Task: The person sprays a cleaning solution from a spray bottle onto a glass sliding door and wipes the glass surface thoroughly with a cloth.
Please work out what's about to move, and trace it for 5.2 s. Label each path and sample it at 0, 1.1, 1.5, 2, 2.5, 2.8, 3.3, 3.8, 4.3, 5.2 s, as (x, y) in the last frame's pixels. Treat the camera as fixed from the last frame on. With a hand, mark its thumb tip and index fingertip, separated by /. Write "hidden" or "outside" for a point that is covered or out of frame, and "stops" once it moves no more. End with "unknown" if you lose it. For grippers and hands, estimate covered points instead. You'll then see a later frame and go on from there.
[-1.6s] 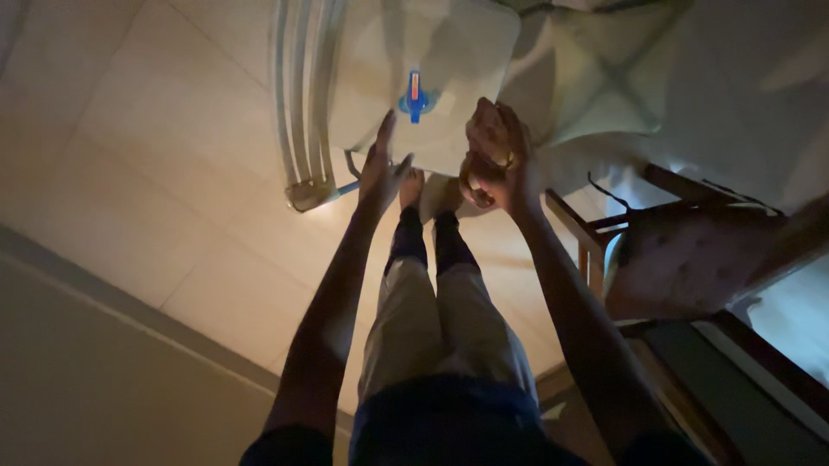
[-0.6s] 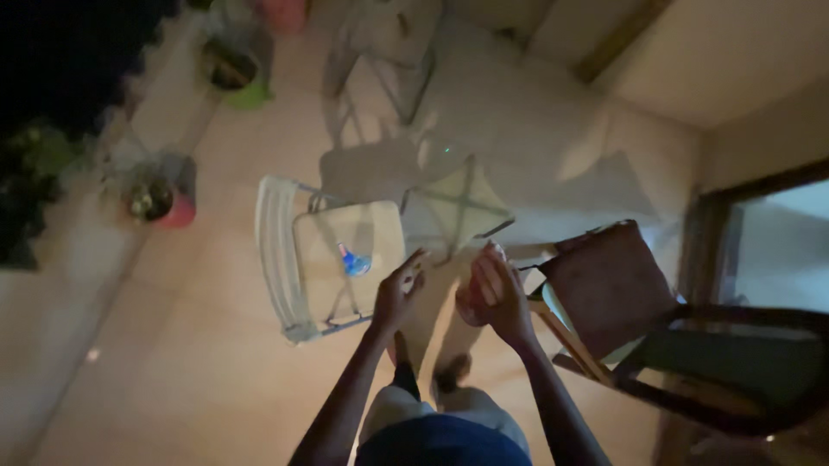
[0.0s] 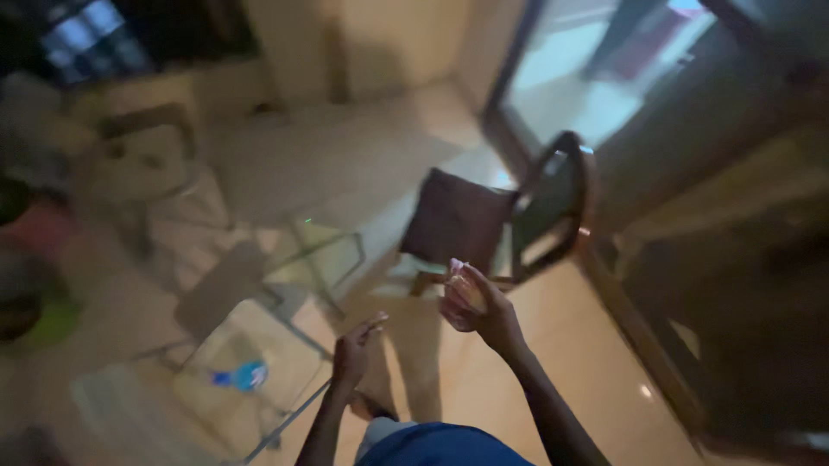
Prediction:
pink and white patterned cloth: (459, 294) outside outside outside outside outside outside outside outside hidden
left hand: (376, 328)/(382, 314) (703, 376)/(714, 369) outside outside outside outside outside outside outside outside
right hand: (457, 307)/(467, 269) outside outside outside outside outside outside outside unknown

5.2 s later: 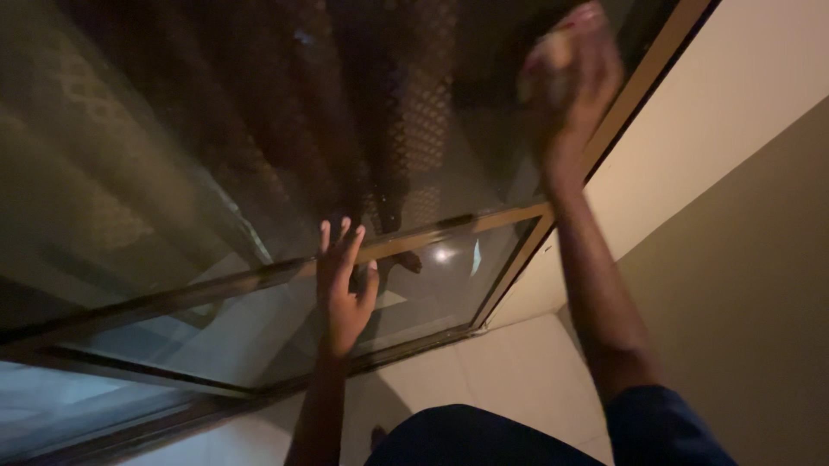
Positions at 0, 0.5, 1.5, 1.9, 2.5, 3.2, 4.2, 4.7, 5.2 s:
pink and white patterned cloth: (557, 54) (596, 37) (613, 12) (608, 14) (381, 71) outside (463, 21) (643, 17) (377, 113)
left hand: (372, 260)/(358, 227) (409, 274)/(396, 240) (411, 290)/(404, 256) (394, 260)/(390, 227) (390, 232)/(387, 199) (353, 219)/(344, 186) (351, 218)/(350, 184) (355, 221)/(352, 186) (357, 217)/(355, 182)
right hand: (530, 66)/(579, 47) (573, 43)/(636, 4) (596, 13)/outside (586, 34)/outside (382, 96)/(357, 66) outside (452, 74)/(476, 15) (633, 23)/outside (380, 140)/(365, 106)

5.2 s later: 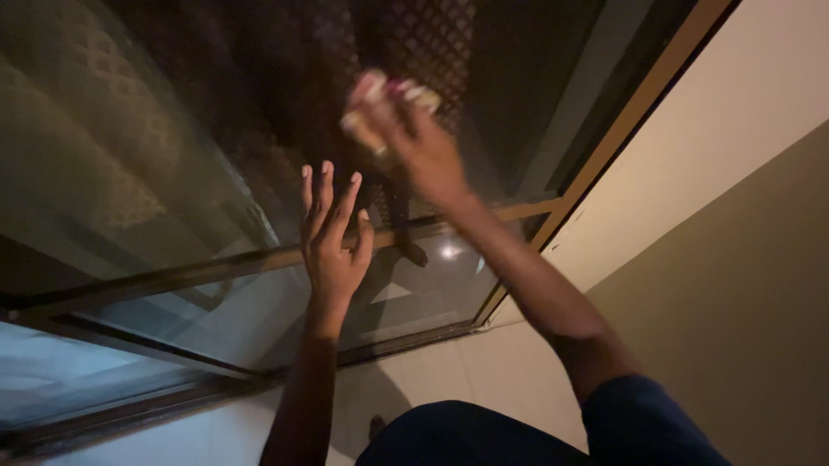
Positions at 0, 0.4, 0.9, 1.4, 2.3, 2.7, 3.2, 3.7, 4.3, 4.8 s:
pink and white patterned cloth: (381, 107) (374, 118) (588, 46) (518, 77) (517, 47) (495, 52) (449, 152) (460, 139) (492, 35) (479, 47)
left hand: (359, 212)/(357, 176) (360, 209)/(358, 173) (361, 207)/(360, 171) (379, 193)/(380, 153) (400, 185)/(383, 138) (395, 186)/(381, 141) (390, 186)/(376, 140) (389, 189)/(376, 144) (388, 196)/(377, 153) (385, 197)/(374, 155)
right hand: (383, 134)/(369, 100) (385, 146)/(372, 112) (571, 43)/(634, 15) (502, 107)/(532, 66) (511, 44)/outside (480, 64)/(502, 30) (434, 186)/(442, 156) (439, 167)/(449, 137) (500, 25)/outside (459, 62)/(482, 29)

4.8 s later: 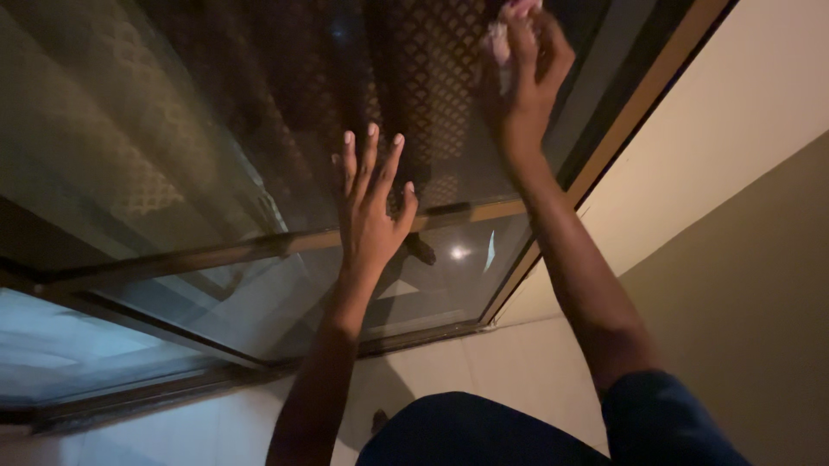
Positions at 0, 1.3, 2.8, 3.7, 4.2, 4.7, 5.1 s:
pink and white patterned cloth: (508, 32) (512, 59) (483, 121) (479, 132) (472, 86) outside (518, 15)
left hand: (407, 182)/(399, 138) (405, 184)/(398, 142) (416, 206)/(405, 162) (376, 212)/(361, 169) (384, 216)/(373, 174) (383, 217)/(375, 175) (387, 218)/(378, 178)
right hand: (486, 48)/(512, 14) (484, 89)/(505, 65) (469, 146)/(480, 112) (458, 162)/(483, 117) (447, 125)/(447, 98) outside (501, 42)/outside

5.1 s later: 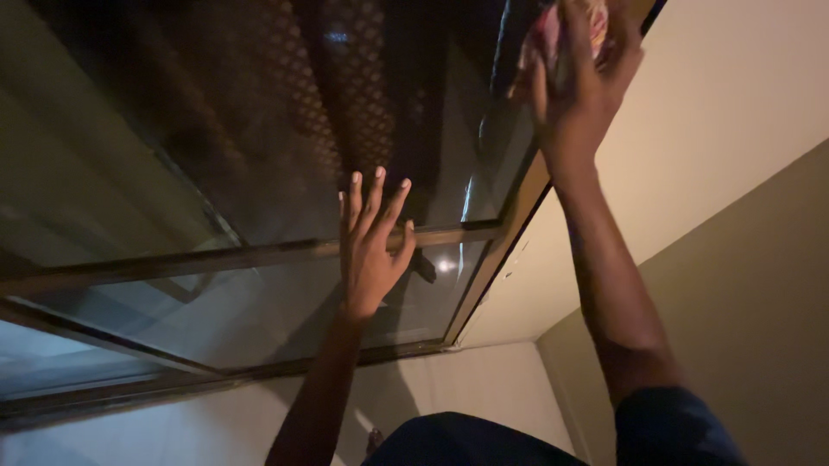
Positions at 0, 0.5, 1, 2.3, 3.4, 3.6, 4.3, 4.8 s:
pink and white patterned cloth: (561, 41) (526, 112) (521, 151) (578, 11) (494, 150) (487, 172) (487, 219) (501, 223)
left hand: (407, 222)/(405, 182) (408, 226)/(407, 186) (406, 228)/(404, 189) (403, 244)/(398, 205) (406, 246)/(403, 206) (406, 248)/(403, 207) (412, 254)/(411, 216) (408, 260)/(405, 223)
right hand: (539, 64)/(570, 13) (491, 148)/(524, 97) (493, 180)/(518, 138) (558, 12)/outside (485, 165)/(506, 130) (491, 178)/(497, 154) (493, 228)/(497, 205) (493, 235)/(518, 207)

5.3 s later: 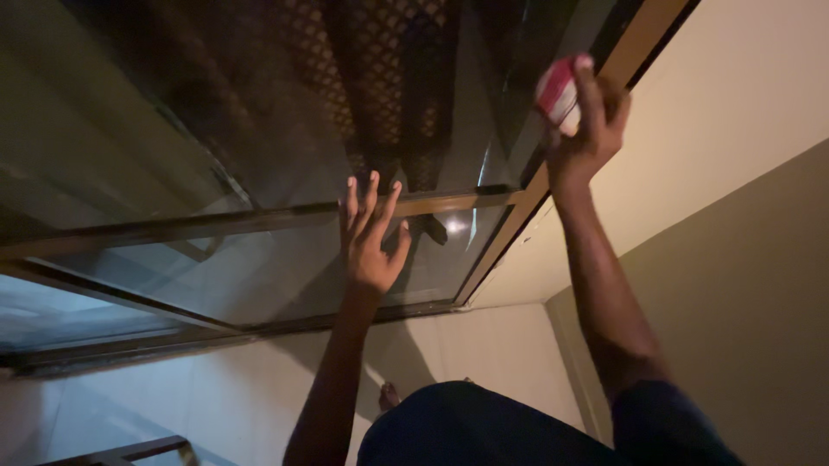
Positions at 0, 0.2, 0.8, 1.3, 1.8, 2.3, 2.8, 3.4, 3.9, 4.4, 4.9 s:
pink and white patterned cloth: (562, 93) (577, 47) (446, 156) (455, 198) (510, 182) (508, 183) (441, 200) (410, 211) (514, 192) (559, 196) (571, 204)
left hand: (403, 225)/(398, 185) (405, 225)/(399, 187) (406, 226)/(402, 188) (403, 224)/(397, 187) (401, 225)/(394, 188) (396, 229)/(389, 193) (398, 235)/(391, 197) (397, 244)/(393, 206) (396, 252)/(392, 215) (419, 260)/(417, 224) (432, 275)/(427, 238)
right hand: (545, 100)/(583, 68) (563, 67)/(601, 19) (452, 173)/(432, 147) (459, 210)/(448, 183) (501, 193)/(513, 171) (491, 195)/(523, 169) (438, 221)/(452, 187) (414, 232)/(416, 197) (492, 201)/(531, 179) (535, 201)/(574, 189) (554, 208)/(588, 190)

